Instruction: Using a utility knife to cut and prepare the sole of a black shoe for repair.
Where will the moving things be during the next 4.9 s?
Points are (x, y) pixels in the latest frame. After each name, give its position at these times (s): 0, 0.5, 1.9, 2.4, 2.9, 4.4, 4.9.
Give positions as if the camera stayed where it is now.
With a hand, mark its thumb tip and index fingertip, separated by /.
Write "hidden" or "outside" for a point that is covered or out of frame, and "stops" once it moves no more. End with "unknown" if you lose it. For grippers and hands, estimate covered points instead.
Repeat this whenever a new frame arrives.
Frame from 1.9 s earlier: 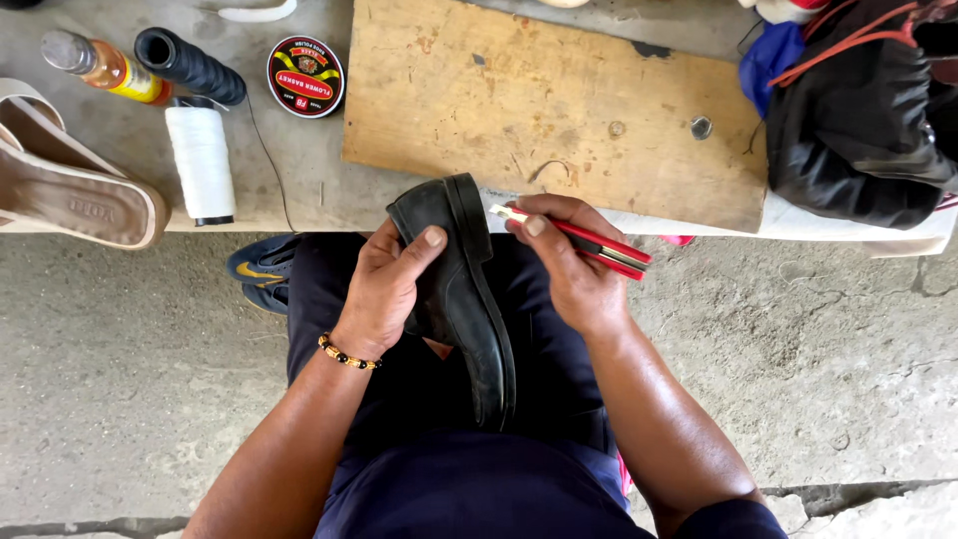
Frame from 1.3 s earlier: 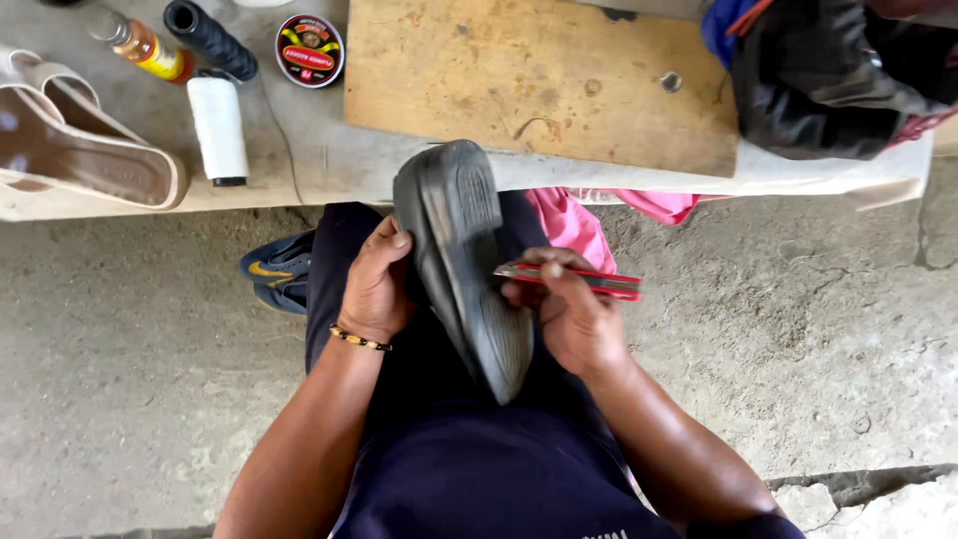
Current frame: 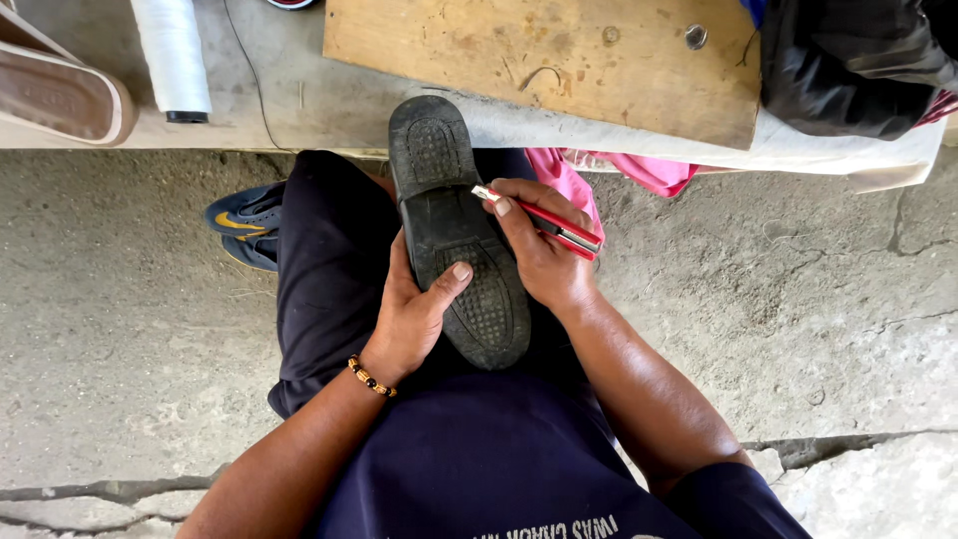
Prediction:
black leather shoe: (454, 232) (452, 229) (452, 226) (454, 225) (456, 225) (478, 219) (477, 219)
red utility knife: (542, 222) (536, 221) (544, 228) (556, 244) (573, 262) (618, 287) (624, 319)
left hand: (475, 264)/(434, 211) (472, 262)/(434, 208) (465, 258)/(429, 211) (466, 258)/(430, 214) (466, 259)/(433, 217) (509, 275)/(500, 265) (509, 273)/(499, 266)
right hand: (498, 198)/(496, 184) (498, 196)/(497, 185) (505, 216)/(498, 203) (513, 234)/(507, 218) (528, 254)/(524, 241) (573, 270)/(572, 258) (581, 299)/(579, 285)

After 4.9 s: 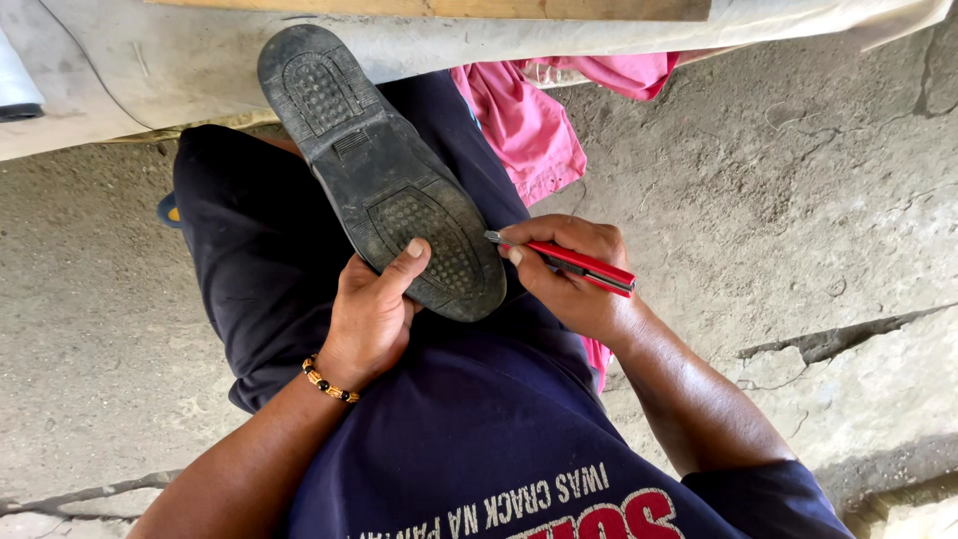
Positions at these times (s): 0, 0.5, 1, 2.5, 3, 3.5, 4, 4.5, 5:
black leather shoe: (380, 174) (383, 174) (381, 170) (363, 255) (277, 279) (241, 289) (235, 295) (241, 283) (239, 269)
red utility knife: (563, 260) (570, 294) (572, 309) (183, 3) (389, 208) (297, 290) (278, 314) (306, 306) (326, 311)
left hand: (429, 230)/(423, 223) (426, 229)/(416, 226) (424, 233)/(416, 221) (317, 224)/(246, 87) (57, 152)/(164, 75) (1, 158)/(164, 108) outside/(169, 110) (24, 161)/(172, 116) (12, 155)/(160, 103)
right hand: (513, 246)/(507, 231) (519, 273)/(517, 260) (523, 288)/(522, 275) outside (373, 175)/(330, 173) (208, 290)/(192, 249) (177, 315)/(163, 283) (224, 303)/(203, 279) (250, 311)/(235, 290)

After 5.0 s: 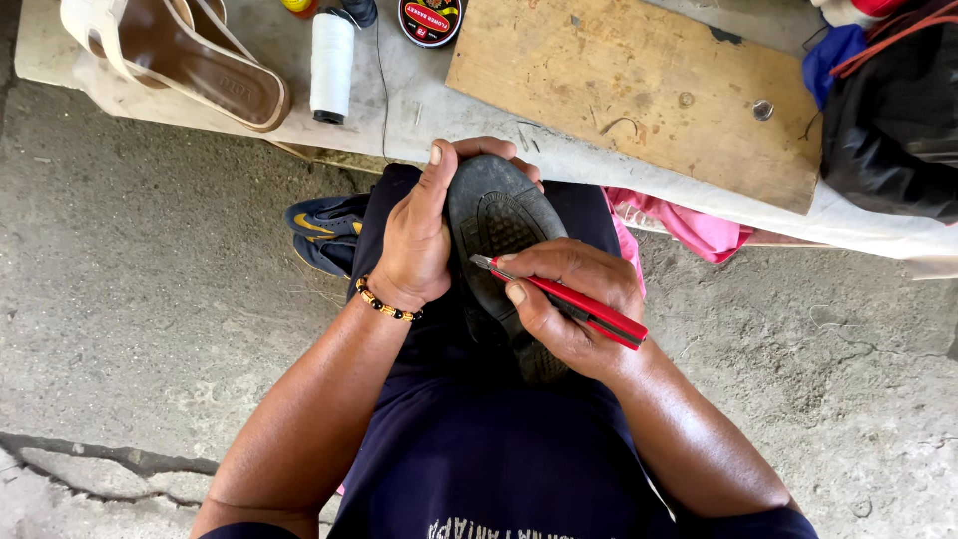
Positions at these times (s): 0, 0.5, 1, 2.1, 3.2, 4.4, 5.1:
red utility knife: (563, 298) (558, 305) (571, 241) (553, 231) (572, 277) (563, 269) (575, 269)
left hand: (441, 146)/(514, 146) (434, 142)/(508, 145) (456, 108)/(511, 118) (455, 110)/(508, 120) (453, 115)/(501, 135) stops
right hand: (511, 281)/(506, 265) (507, 291)/(499, 276) (530, 230)/(522, 212) (510, 217)/(504, 206) (529, 269)/(521, 259) (523, 263)/(515, 254) (534, 265)/(528, 253)

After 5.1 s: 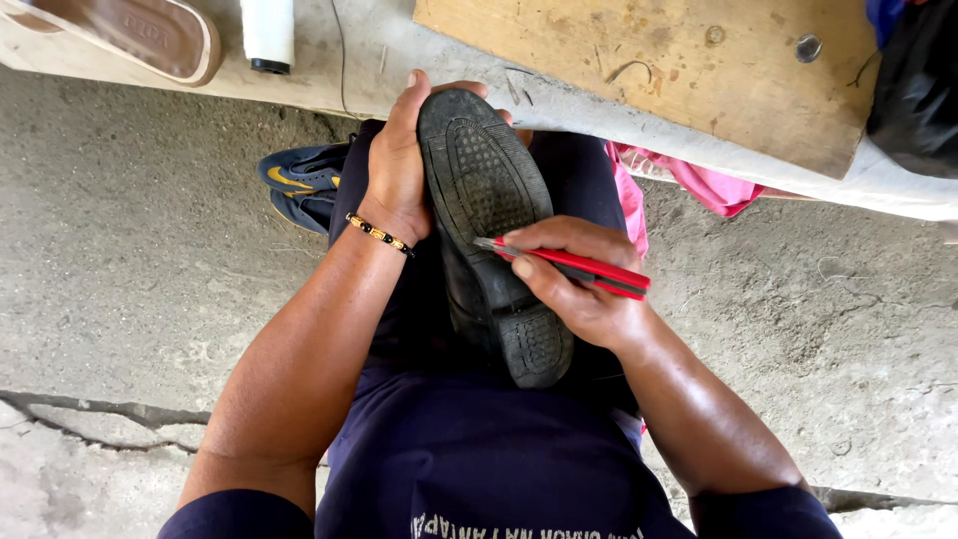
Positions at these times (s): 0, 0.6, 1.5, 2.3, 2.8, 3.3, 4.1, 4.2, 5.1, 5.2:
black leather shoe: (493, 234) (492, 231) (490, 241) (488, 239) (491, 238) (492, 240) (494, 251) stops
red utility knife: (566, 265) (553, 263) (576, 279) (566, 297) (575, 318) (581, 326) (628, 332) (634, 343) (558, 356) (538, 364)
left hand: (419, 74)/(481, 94) (420, 74)/(482, 96) (411, 79)/(476, 103) (412, 77)/(478, 100) (413, 78)/(477, 99) (416, 82)/(482, 101) (404, 83)/(480, 103) (399, 82)/(475, 103) (402, 109)/(456, 110) (405, 107)/(459, 107)
right hand: (518, 260)/(512, 243) (507, 258)/(500, 241) (533, 273)/(526, 256) (519, 288)/(514, 273) (528, 307)/(523, 298) (530, 319)/(521, 315) (594, 328)/(574, 273) (595, 340)/(580, 277) (510, 339)/(550, 318) (510, 327)/(528, 332)

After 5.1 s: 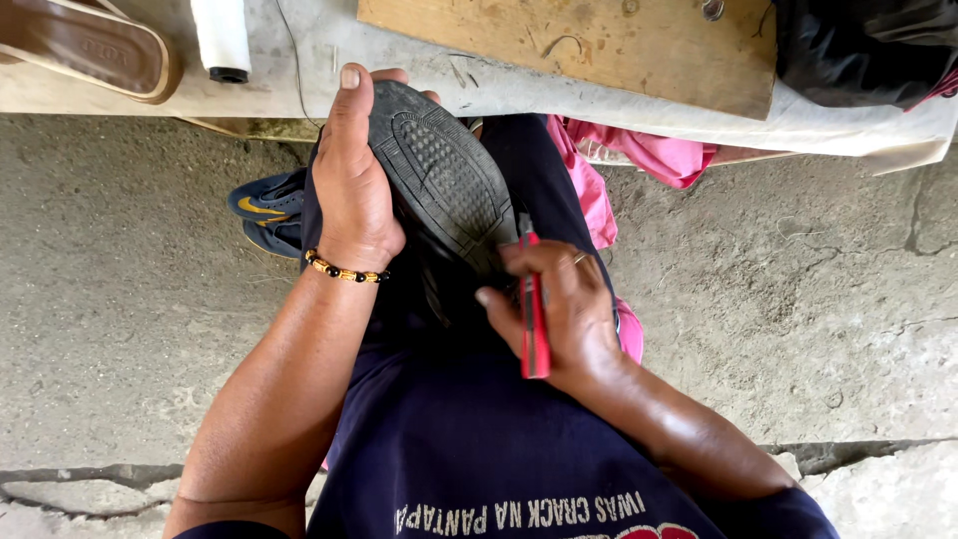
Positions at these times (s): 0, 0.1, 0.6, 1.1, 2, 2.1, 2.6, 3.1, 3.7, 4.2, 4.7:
black leather shoe: (454, 207) (453, 207) (503, 188) (501, 216) (515, 185) stops
red utility knife: (531, 299) (514, 310) (673, 206) (712, 83) (605, 188) (603, 188) (598, 188) (603, 191) (609, 204) (617, 214) (617, 198)
left hand: (350, 72)/(402, 80) (353, 69)/(405, 76) (343, 141)/(397, 121) (470, 257)/(429, 188) (532, 243)/(509, 220) (532, 245)/(511, 219) (526, 246)/(506, 220) (526, 249)/(507, 225) (523, 253)/(504, 228) (529, 250)/(508, 229) (530, 244)/(508, 220)
right hand: (484, 293)/(517, 263) (483, 282)/(500, 280) (639, 170)/(663, 167) (709, 44)/(685, 2) (571, 158)/(568, 147) (568, 160)/(564, 146) (566, 160)/(564, 145) (569, 169)/(562, 153) (573, 180)/(568, 166) (579, 194)/(573, 180) (578, 175)/(572, 163)

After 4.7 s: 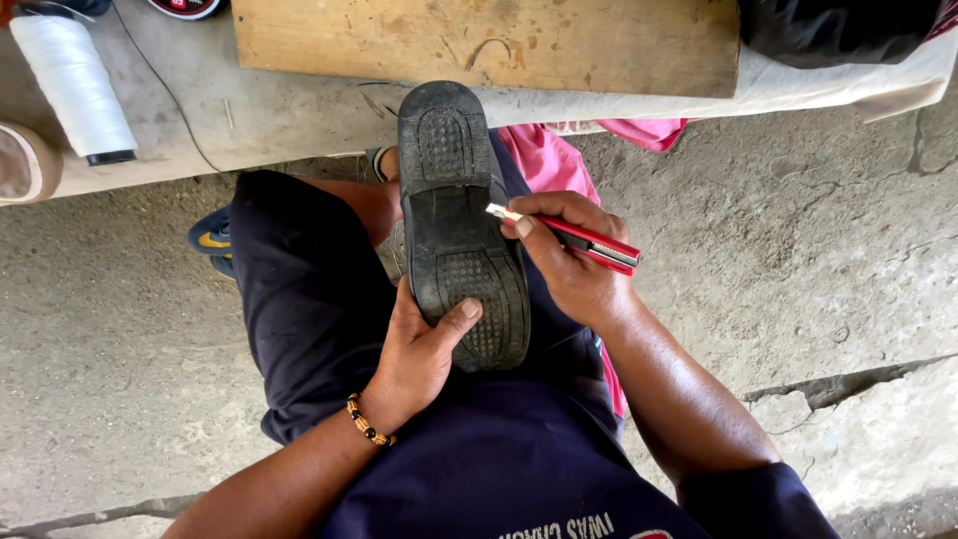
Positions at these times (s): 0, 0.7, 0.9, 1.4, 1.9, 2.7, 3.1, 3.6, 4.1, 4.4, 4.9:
black leather shoe: (458, 228) (463, 225) (462, 226) (465, 230) (463, 226) (466, 230) (460, 229) (459, 226) (460, 227) (451, 227) (436, 235)
red utility knife: (567, 237) (559, 248) (556, 248) (561, 282) (561, 247) (538, 303) (583, 249) (570, 232) (592, 244) (580, 268) (602, 277)
left hand: (481, 295)/(456, 270) (484, 297)/(460, 275) (484, 296)/(461, 274) (491, 301)/(465, 277) (484, 297)/(458, 280) (485, 300)/(457, 272) (475, 300)/(448, 273) (478, 298)/(450, 273) (482, 298)/(450, 275) (387, 230)/(384, 227) (423, 210)/(399, 178)
right hand: (522, 217)/(513, 202) (518, 220)/(510, 204) (517, 223)/(504, 211) (523, 254)/(513, 237) (521, 223)/(515, 208) (511, 262)/(502, 250) (532, 227)/(522, 214) (522, 212)/(515, 199) (534, 227)/(526, 213) (524, 254)/(517, 236) (549, 262)/(541, 244)

